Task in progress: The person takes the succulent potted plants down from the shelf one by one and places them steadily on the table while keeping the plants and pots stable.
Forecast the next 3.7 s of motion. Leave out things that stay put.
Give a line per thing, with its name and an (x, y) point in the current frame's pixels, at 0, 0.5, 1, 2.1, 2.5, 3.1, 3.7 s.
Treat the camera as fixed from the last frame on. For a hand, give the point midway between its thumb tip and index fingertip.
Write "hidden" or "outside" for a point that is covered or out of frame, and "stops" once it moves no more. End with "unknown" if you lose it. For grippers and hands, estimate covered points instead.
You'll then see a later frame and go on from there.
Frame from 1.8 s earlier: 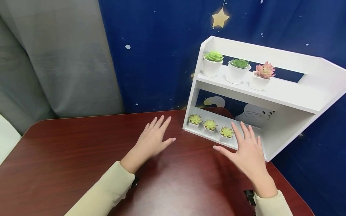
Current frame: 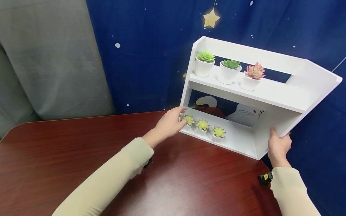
light green succulent in round white pot: (204, 64) (204, 64) (204, 64) (204, 64) (208, 63) (212, 64) (213, 64)
left hand: (184, 113) (189, 93) (196, 77) (201, 67) (202, 64) (203, 64) (206, 62)
right hand: (274, 127) (271, 135) unknown

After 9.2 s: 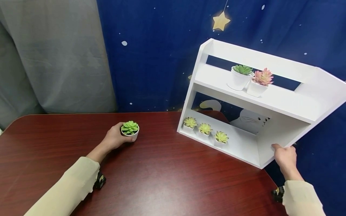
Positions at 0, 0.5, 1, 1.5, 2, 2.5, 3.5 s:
left hand: (127, 132) (125, 128) (132, 119) (151, 110) (171, 105) (195, 96) (220, 79)

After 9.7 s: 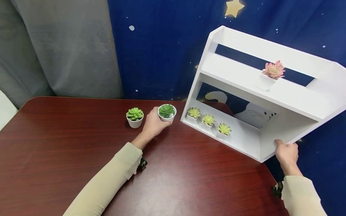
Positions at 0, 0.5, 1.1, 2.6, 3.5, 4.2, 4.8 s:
dark green succulent in round white pot: (167, 113) (161, 116) (160, 120) hidden (157, 118) stops
left hand: (163, 116) (157, 118) (155, 122) (172, 103) (227, 80) (253, 82) (266, 83)

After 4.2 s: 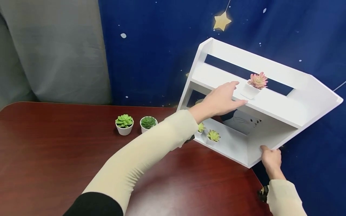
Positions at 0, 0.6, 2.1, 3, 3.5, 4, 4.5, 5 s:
pink succulent in square white pot: (255, 86) (255, 86) (254, 84) (216, 99) (195, 114) (174, 123) (168, 126) (167, 124)
left hand: (240, 91) (252, 91) (248, 87) (212, 103) (191, 118) (172, 125) (166, 127) (164, 127)

